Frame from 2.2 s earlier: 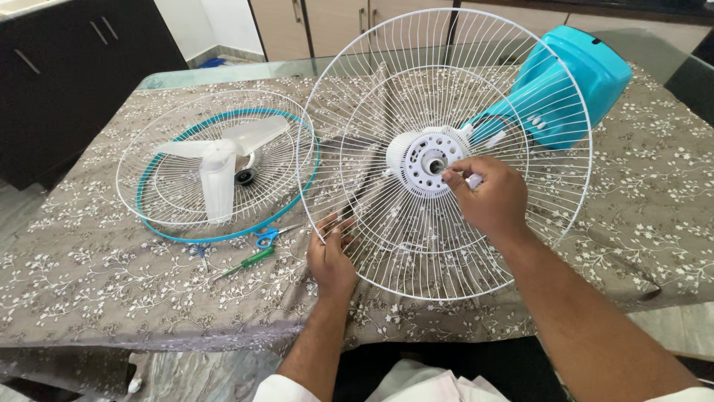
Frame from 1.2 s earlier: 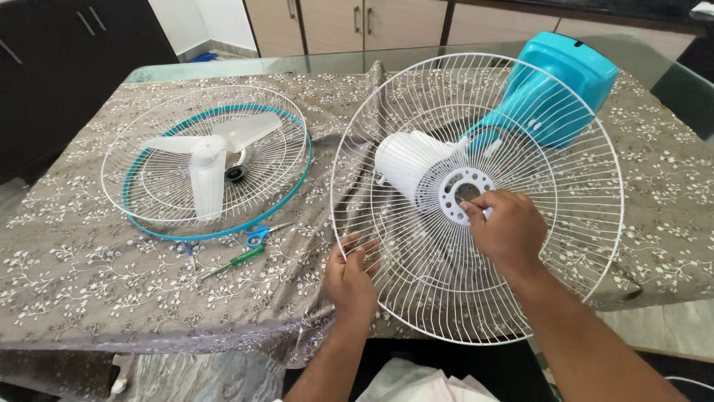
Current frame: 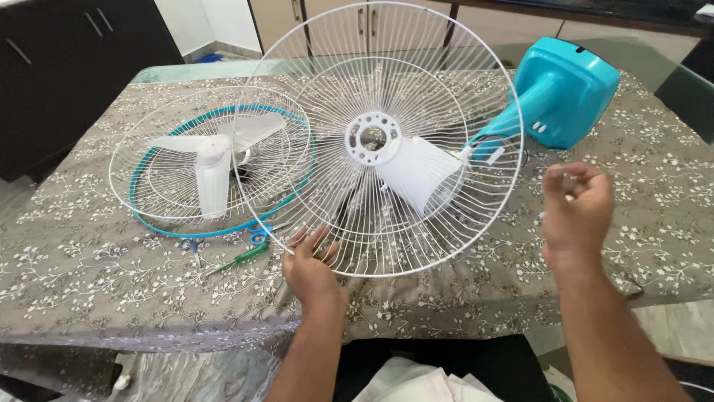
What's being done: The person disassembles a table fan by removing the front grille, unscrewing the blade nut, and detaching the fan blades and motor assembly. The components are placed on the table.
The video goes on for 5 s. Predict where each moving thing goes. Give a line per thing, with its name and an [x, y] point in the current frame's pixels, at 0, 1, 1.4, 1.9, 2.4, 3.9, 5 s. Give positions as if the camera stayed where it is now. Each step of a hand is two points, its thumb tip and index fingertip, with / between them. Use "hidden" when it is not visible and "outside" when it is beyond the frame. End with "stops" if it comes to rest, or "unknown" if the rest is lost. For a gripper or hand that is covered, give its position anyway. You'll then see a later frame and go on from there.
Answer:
white rear wire grille: [373, 138] [389, 132] [390, 138] [389, 141] [391, 121] [226, 162] [226, 162]
white front wire grille: [210, 154] [206, 155] [206, 153] [208, 150] [173, 134] [202, 159] [209, 157]
white three-blade fan propeller: [214, 147] [210, 148] [210, 145] [212, 142] [183, 122] [204, 145] [213, 145]
white plastic ring nut: hidden [465, 249] [467, 249] [469, 246] [452, 237] hidden [322, 246]
left hand: [310, 241]/[304, 230] [203, 198]/[199, 213] [206, 197]/[203, 209] [199, 195]/[202, 203] [163, 187]/[172, 196] [179, 209]/[165, 220] [321, 260]/[302, 227]
right hand: [549, 167]/[562, 164] [458, 223]/[444, 205] [462, 223]/[446, 208] [463, 219]/[449, 205] [447, 206]/[438, 192] [291, 242]/[286, 229] [317, 231]/[317, 226]

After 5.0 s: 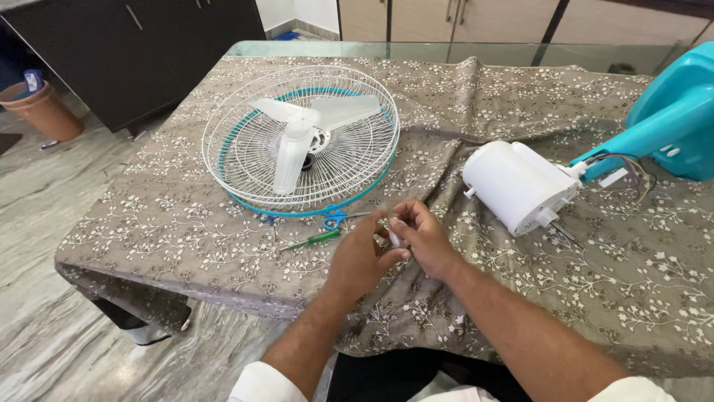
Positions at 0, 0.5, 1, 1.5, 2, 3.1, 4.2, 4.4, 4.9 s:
turquoise fan stand with white motor: [647, 136] [647, 136] [647, 136] [647, 136] [647, 136] [655, 132] [643, 172] [637, 182] [637, 181]
white plastic ring nut: [395, 237] [330, 210] [304, 222] stops
small white wing knob bolt: [612, 178] [612, 178] [612, 178] [612, 178] [612, 178] [609, 178] [573, 201] [565, 203] [565, 203]
left hand: [400, 252]/[384, 215] [330, 215]/[319, 204] [304, 223]/[290, 209] [422, 226]/[418, 221] [488, 212]/[488, 217] [458, 174]/[474, 183] [428, 159]/[430, 172] [436, 171]/[437, 178] [469, 202]/[474, 228]
right hand: [394, 222]/[393, 216] [386, 236]/[389, 224] [382, 236]/[386, 226] [483, 183]/[495, 174] [665, 175]/[673, 183] [647, 148]/[605, 150] [598, 195]/[594, 181] [587, 198]/[585, 187] [606, 196]/[581, 183]

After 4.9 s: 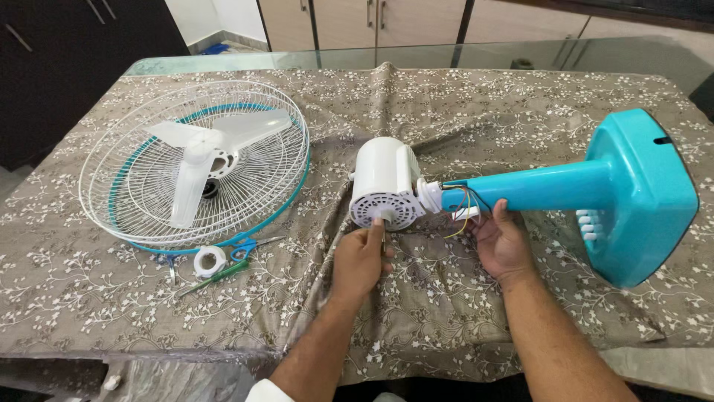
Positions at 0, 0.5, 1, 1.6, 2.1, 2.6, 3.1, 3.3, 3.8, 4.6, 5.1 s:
left hand: [379, 222]/[388, 248] [376, 230]/[385, 251] [370, 227]/[347, 215] [426, 233]/[422, 180] [420, 218]/[420, 179] [420, 215]/[421, 183] [412, 220]/[419, 186] [409, 219]/[419, 185] [408, 218]/[420, 185] [413, 225]/[421, 184] [415, 229]/[420, 186]
right hand: [503, 201]/[483, 189] [526, 203]/[474, 187] [515, 204]/[474, 194] [504, 202]/[478, 201] [471, 215]/[456, 235] [429, 249]/[442, 228] [447, 221]/[455, 230] [446, 219]/[460, 222] [456, 224]/[463, 223] [452, 226]/[465, 226] [464, 210]/[448, 226]

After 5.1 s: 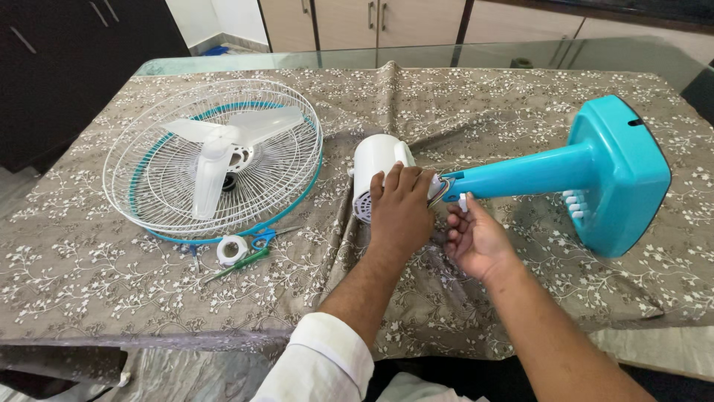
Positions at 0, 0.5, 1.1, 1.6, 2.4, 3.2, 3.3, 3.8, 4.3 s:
right hand: [469, 195]/[455, 210] [455, 210]/[467, 209] [461, 199]/[463, 211] [460, 217]/[473, 207] [452, 199]/[454, 208] [470, 204]/[451, 210] [479, 195]/[450, 214] [455, 210]/[466, 212] [475, 201]/[462, 216]

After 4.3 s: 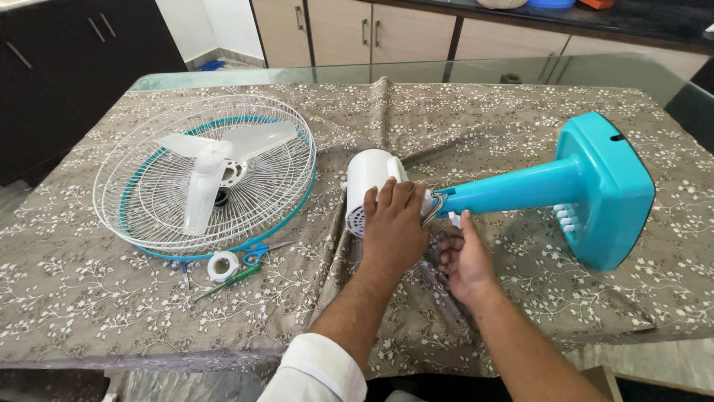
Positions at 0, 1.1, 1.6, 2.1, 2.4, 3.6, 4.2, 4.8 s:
small white wing knob bolt: [455, 219] [453, 220] [461, 220] [458, 229] [460, 230] [440, 215] [446, 221] [450, 221]
right hand: [465, 215]/[453, 231] [461, 233]/[454, 214] [456, 239]/[447, 224] [445, 229]/[468, 222] [452, 231]/[459, 223] [447, 212]/[438, 223] [463, 225]/[460, 225] [440, 219]/[437, 228]

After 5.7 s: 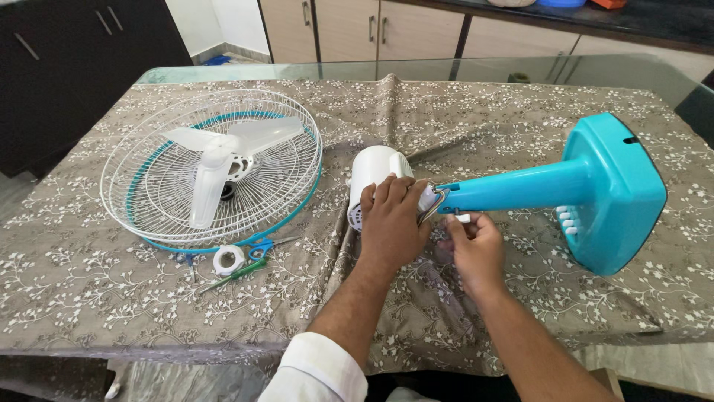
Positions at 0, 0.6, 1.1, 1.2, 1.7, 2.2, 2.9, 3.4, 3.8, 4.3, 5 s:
turquoise fan stand with white motor: [517, 189] [516, 188] [515, 189] [518, 191] [522, 201] stops
small white wing knob bolt: [462, 219] [453, 241] [448, 246] [446, 246] [446, 244] [428, 248] [283, 245] [272, 252] stops
green screwdriver: [240, 271] [240, 271] [240, 271] [240, 271] [240, 271] [240, 271] [240, 271] [256, 270] [297, 247] [424, 261] [542, 245]
left hand: [427, 225]/[421, 180] [426, 223]/[421, 179] [425, 222]/[423, 190] [425, 232]/[427, 200] [430, 243]/[444, 217] [418, 257]/[419, 249] [275, 257]/[272, 251] [259, 279]/[248, 253] [302, 255]/[289, 233] [420, 264]/[417, 245] [391, 231]/[396, 233]
right hand: [451, 219]/[452, 219] [442, 243]/[450, 240] [437, 248]/[446, 239] [437, 248]/[445, 238] [440, 249]/[441, 236] [429, 257]/[437, 238] [425, 254]/[429, 263] [427, 253]/[428, 261] [461, 251]/[469, 233] [429, 272]/[439, 250] [511, 220]/[509, 229]

